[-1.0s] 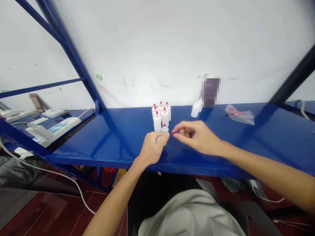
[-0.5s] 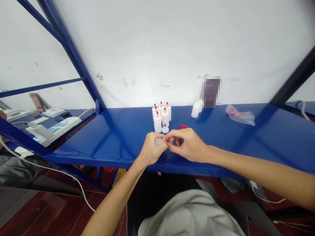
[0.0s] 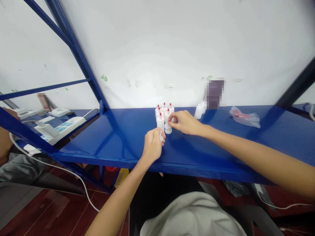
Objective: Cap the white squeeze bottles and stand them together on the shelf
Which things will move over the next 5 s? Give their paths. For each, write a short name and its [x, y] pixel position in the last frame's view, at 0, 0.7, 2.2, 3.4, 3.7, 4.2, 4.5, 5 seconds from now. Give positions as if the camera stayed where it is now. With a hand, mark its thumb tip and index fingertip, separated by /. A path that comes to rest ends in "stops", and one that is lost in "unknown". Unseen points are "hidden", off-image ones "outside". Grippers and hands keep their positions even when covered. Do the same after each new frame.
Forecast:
white squeeze bottle nozzle stack: [161, 137] [166, 137] [161, 140] [165, 142] [165, 142] [162, 137] [168, 120] [168, 125]
small red cap: hidden hidden [173, 115] [169, 120] [169, 120] [169, 120] hidden hidden
small red cap: hidden hidden hidden hidden [169, 137] [170, 120] [171, 112] [168, 117]
left hand: [158, 130]/[164, 139] [163, 134]/[169, 140] [160, 129]/[166, 140] [166, 131]/[170, 145] [167, 136]/[169, 147] [166, 135]/[170, 137] [162, 131]/[168, 140] [166, 132]/[170, 142]
right hand: [171, 123]/[169, 124] [194, 134]/[191, 133] [172, 122]/[172, 116] [190, 127]/[190, 128] [170, 140]/[166, 141] [167, 140]/[167, 140] [173, 114]/[172, 116] [192, 124]/[198, 129]

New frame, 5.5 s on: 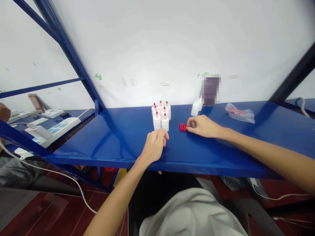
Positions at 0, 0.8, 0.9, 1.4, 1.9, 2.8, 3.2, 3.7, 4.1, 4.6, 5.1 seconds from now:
white squeeze bottle nozzle stack: [195, 109] [195, 109] [195, 109] hidden hidden [196, 110] [193, 111] [177, 136] [166, 140] stops
white nozzle lid: hidden hidden hidden hidden hidden hidden hidden hidden [176, 132] [178, 130] [165, 132]
left hand: [163, 130]/[168, 141] [163, 144]/[167, 136] [163, 141]/[165, 130] [167, 135]/[168, 144] [167, 135]/[168, 144] [169, 133]/[167, 145] [170, 134]/[167, 146] [164, 135]/[162, 146] [159, 128]/[159, 141] [160, 128]/[163, 130] [152, 131]/[154, 133]
right hand: [187, 128]/[189, 129] [164, 149]/[162, 150] [163, 146]/[162, 147] [168, 111]/[166, 111] [166, 113]/[167, 113] [200, 107]/[198, 106] [193, 109]/[191, 107] [187, 135]/[180, 128] [192, 122]/[188, 121] [178, 131]/[174, 130] [166, 129]/[164, 127]

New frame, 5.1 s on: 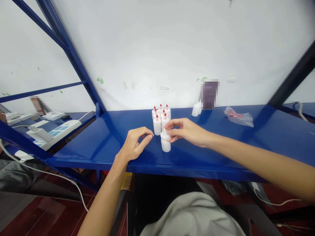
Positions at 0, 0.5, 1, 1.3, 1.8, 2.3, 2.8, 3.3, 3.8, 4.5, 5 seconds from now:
white squeeze bottle nozzle stack: [166, 144] [166, 144] [168, 138] [168, 139] [168, 144] [160, 141] [163, 142] [166, 143] [168, 144] hidden hidden
white nozzle lid: [165, 135] [167, 136] [168, 135] [169, 136] [169, 142] [164, 138] [161, 135] [158, 133] stops
left hand: [153, 134]/[155, 136] [157, 129]/[156, 140] [174, 140]/[175, 138] [173, 140]/[175, 143] [171, 131]/[168, 151] [168, 135]/[163, 150] [153, 129]/[150, 138] [149, 131]/[150, 141] [171, 137]/[173, 150] [172, 139]/[171, 149] [145, 121]/[149, 129]
right hand: [166, 133]/[165, 130] [186, 121]/[193, 126] [189, 129]/[186, 127] [188, 129]/[188, 129] [170, 141]/[171, 140] [165, 143]/[164, 141] [163, 134]/[162, 133] [172, 128]/[169, 128] [188, 134]/[187, 135] [172, 145]/[170, 144] [158, 127]/[156, 127]

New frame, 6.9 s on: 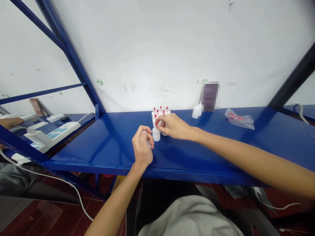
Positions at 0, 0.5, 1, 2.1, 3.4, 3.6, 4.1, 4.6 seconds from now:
right hand: [159, 126]/[156, 126] [184, 135]/[182, 135] [182, 136]/[181, 137] [171, 151]/[171, 159] [173, 141]/[173, 142] [180, 138]/[178, 132] [196, 104]/[197, 103] [201, 109]/[199, 110]

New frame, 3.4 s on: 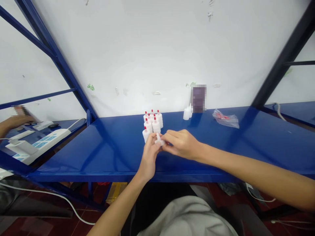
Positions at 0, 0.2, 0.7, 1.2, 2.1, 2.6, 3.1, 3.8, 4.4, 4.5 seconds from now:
white squeeze bottle nozzle stack: [187, 114] [187, 114] [186, 114] [188, 116] [165, 151] [162, 152] [161, 153] [161, 154] [164, 155] [164, 153]
small red cap: hidden hidden hidden hidden hidden hidden hidden [159, 140] [163, 147] [164, 146]
left hand: [158, 140]/[161, 136] [164, 141]/[165, 136] [158, 138]/[161, 142] [160, 139]/[163, 141] [169, 145]/[170, 140] [165, 146]/[166, 135] [159, 146]/[165, 138] [160, 146]/[166, 152] [161, 146]/[166, 161] [163, 146]/[167, 158]
right hand: [161, 144]/[163, 145] [168, 141]/[166, 135] [185, 107]/[186, 105] [189, 112]/[188, 112] [178, 133]/[185, 140] [177, 137]/[176, 136] [175, 138]/[176, 138] [161, 143]/[160, 144] [161, 151]/[163, 151] [164, 151]/[165, 152]

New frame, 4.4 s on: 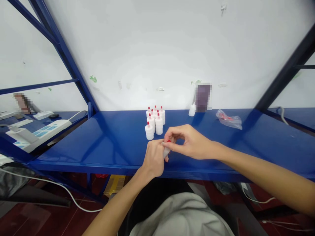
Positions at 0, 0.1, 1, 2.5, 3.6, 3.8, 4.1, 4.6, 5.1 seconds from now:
white squeeze bottle nozzle stack: [166, 151] [167, 149] [165, 148] [162, 149] [158, 146] [158, 145] [159, 145] [158, 146] [154, 139]
small red cap: [168, 141] [170, 140] hidden [147, 121] stops
small red cap: hidden hidden hidden [166, 145] [157, 132] [157, 132] [157, 132] hidden hidden
small red cap: hidden hidden hidden hidden [174, 132] [169, 130] [162, 136] hidden hidden
left hand: [165, 141]/[168, 156] [166, 141]/[170, 153] [164, 140]/[168, 153] [160, 142]/[161, 153] [155, 137]/[161, 149] [156, 136]/[163, 146] [158, 136]/[163, 146] [155, 138]/[161, 144] [153, 133]/[160, 135]
right hand: [165, 146]/[167, 146] [168, 146]/[169, 147] [142, 113]/[152, 119] [169, 146]/[168, 147] [176, 133]/[176, 134] [171, 132]/[171, 133] [163, 137]/[165, 138] [164, 129]/[169, 135] [157, 129]/[163, 133]

